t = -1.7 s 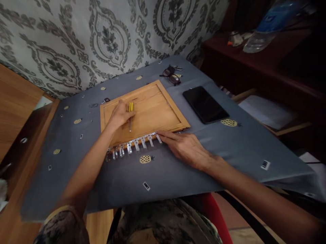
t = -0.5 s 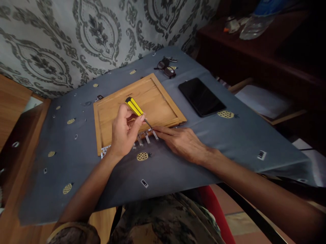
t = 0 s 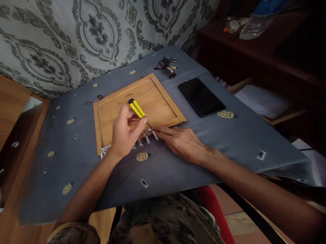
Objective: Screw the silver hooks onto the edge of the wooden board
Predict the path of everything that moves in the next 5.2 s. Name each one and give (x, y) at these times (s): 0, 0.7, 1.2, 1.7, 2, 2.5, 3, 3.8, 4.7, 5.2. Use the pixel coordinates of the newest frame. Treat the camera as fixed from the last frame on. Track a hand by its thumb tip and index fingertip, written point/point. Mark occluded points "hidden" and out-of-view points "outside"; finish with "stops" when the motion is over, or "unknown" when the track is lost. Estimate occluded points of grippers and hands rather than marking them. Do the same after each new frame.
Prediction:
left hand: (146, 119)/(139, 114) (146, 120)/(138, 116) (146, 121)/(139, 117) (146, 120)/(139, 117) (146, 121)/(141, 115) (146, 121)/(145, 112) (150, 120)/(146, 114) (143, 119)/(137, 104) stops
right hand: (165, 136)/(151, 133) (168, 135)/(153, 129) (169, 135)/(152, 129) (167, 135)/(152, 129) (167, 135)/(152, 130) (166, 136)/(153, 130) (166, 135)/(153, 130) (166, 135)/(152, 129) (163, 133)/(152, 127) (158, 131)/(146, 119)

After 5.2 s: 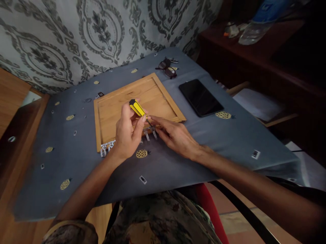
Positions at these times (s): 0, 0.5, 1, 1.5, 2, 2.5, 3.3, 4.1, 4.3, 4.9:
left hand: (146, 117)/(141, 101) (147, 117)/(141, 102) (146, 118)/(141, 103) (147, 119)/(142, 103) (151, 118)/(148, 110) (148, 117)/(145, 105) (144, 115)/(136, 97) (146, 117)/(137, 101) (146, 117)/(138, 101) (150, 119)/(146, 113)
right hand: (158, 129)/(147, 116) (156, 129)/(150, 117) (155, 128)/(147, 127) (154, 128)/(149, 128) (153, 128)/(150, 129) (153, 128)/(150, 129) (153, 128)/(150, 128) (154, 128)/(148, 123) stops

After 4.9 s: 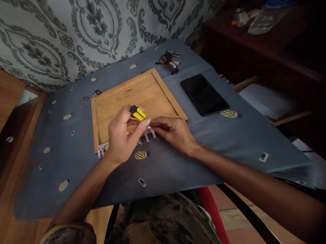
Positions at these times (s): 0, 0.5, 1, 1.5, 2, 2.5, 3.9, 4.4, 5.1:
left hand: (148, 120)/(144, 113) (146, 119)/(136, 101) (144, 120)/(133, 94) (149, 121)/(142, 97) (150, 119)/(144, 91) (151, 119)/(147, 88) (152, 120)/(144, 91) (149, 119)/(138, 88) (149, 120)/(143, 92)

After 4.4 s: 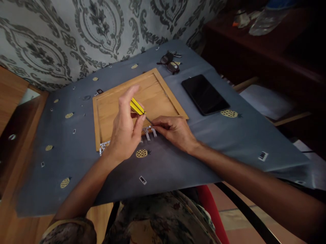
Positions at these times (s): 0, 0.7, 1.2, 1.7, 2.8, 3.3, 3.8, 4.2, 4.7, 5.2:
left hand: (150, 117)/(141, 87) (151, 118)/(146, 91) (147, 115)/(135, 86) (146, 118)/(139, 91) (150, 115)/(154, 92) (151, 115)/(152, 92) (150, 116)/(152, 93) (150, 115)/(151, 92) (149, 115)/(151, 90) (150, 115)/(153, 94)
right hand: (154, 126)/(149, 126) (154, 126)/(148, 125) (154, 126)/(149, 125) (154, 126)/(149, 125) (155, 127)/(148, 121) (155, 134)/(150, 117) (154, 136)/(149, 116) stops

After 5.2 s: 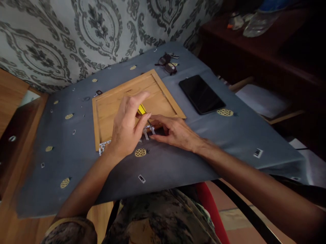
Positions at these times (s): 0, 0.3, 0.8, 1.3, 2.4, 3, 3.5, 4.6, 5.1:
yellow and black screwdriver: (142, 110) (141, 111) (135, 107) (139, 110) (142, 110) (142, 112) (141, 112) (139, 110) (143, 111)
left hand: (148, 115)/(150, 94) (147, 115)/(149, 90) (145, 113)/(138, 84) (146, 114)/(143, 89) (147, 115)/(151, 91) (146, 115)/(149, 92) (145, 115)/(147, 90) (148, 114)/(141, 90) (146, 117)/(146, 92)

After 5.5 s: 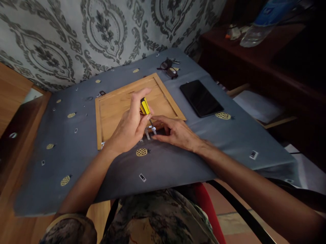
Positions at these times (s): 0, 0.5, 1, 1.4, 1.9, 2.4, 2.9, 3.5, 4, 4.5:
yellow and black screwdriver: (146, 109) (145, 111) (145, 111) (145, 110) (145, 110) (146, 114) (144, 112) (139, 106) (143, 109) (146, 111)
left hand: (150, 115)/(151, 91) (152, 115)/(152, 95) (147, 116)/(151, 92) (149, 116)/(152, 95) (147, 117)/(151, 95) (152, 117)/(156, 99) (148, 115)/(153, 98) (143, 112)/(142, 88) (146, 115)/(147, 93) (148, 116)/(152, 95)

